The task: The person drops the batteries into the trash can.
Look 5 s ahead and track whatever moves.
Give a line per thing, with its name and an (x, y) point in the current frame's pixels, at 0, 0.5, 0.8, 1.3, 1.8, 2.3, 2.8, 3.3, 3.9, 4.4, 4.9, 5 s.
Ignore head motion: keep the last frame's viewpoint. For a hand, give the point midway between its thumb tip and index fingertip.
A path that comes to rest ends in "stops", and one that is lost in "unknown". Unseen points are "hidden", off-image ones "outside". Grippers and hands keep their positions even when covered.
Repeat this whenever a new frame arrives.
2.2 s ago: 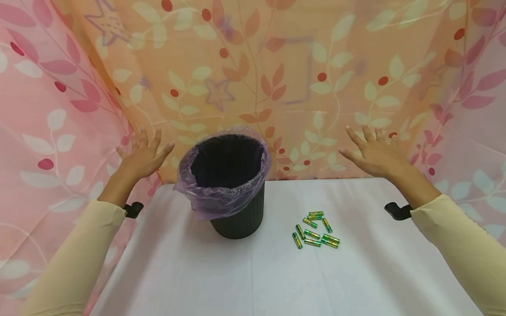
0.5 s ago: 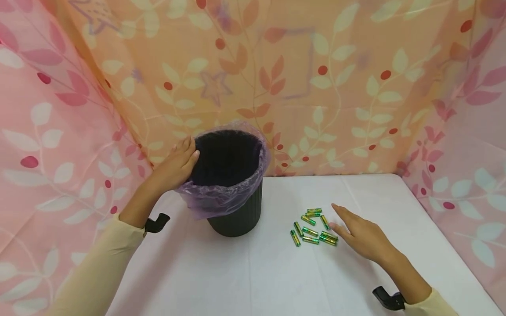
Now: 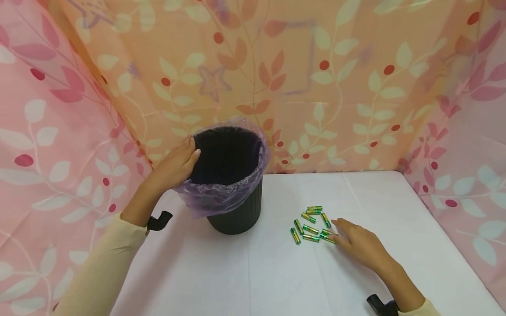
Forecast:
green and gold battery: (329, 233) (329, 233) (329, 233) (329, 233) (330, 234) (329, 233) (327, 233) (322, 221) (307, 198) (287, 182) (269, 166) (264, 162)
right hand: (331, 231) (331, 239) (332, 240) (332, 241) (332, 243) (333, 246) (332, 242) (327, 227) (314, 201) (293, 184) (275, 166) (270, 162)

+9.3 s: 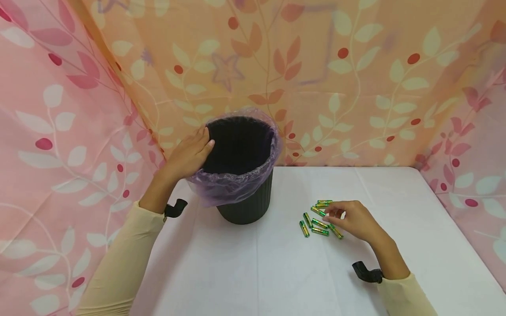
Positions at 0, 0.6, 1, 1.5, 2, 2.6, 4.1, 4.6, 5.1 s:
green and gold battery: (336, 232) (336, 232) (334, 230) (335, 230) (336, 229) (335, 226) (307, 195) (295, 175) (281, 157)
right hand: (325, 220) (336, 234) (338, 238) (340, 239) (342, 237) (340, 229) (312, 197) (299, 176) (285, 158)

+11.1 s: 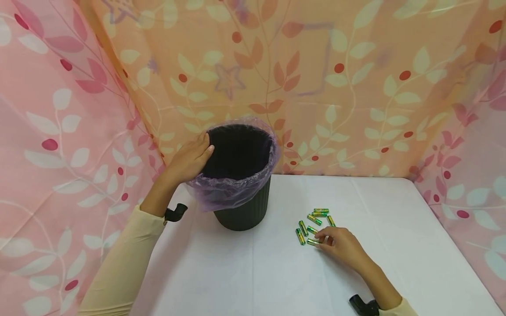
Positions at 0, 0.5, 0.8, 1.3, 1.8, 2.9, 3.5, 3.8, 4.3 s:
green and gold battery: (314, 242) (314, 244) (314, 245) (316, 246) (317, 243) (308, 236) (300, 224) (293, 214) (279, 189)
right hand: (317, 244) (318, 247) (318, 249) (319, 251) (320, 247) (313, 236) (303, 223) (295, 211) (282, 183)

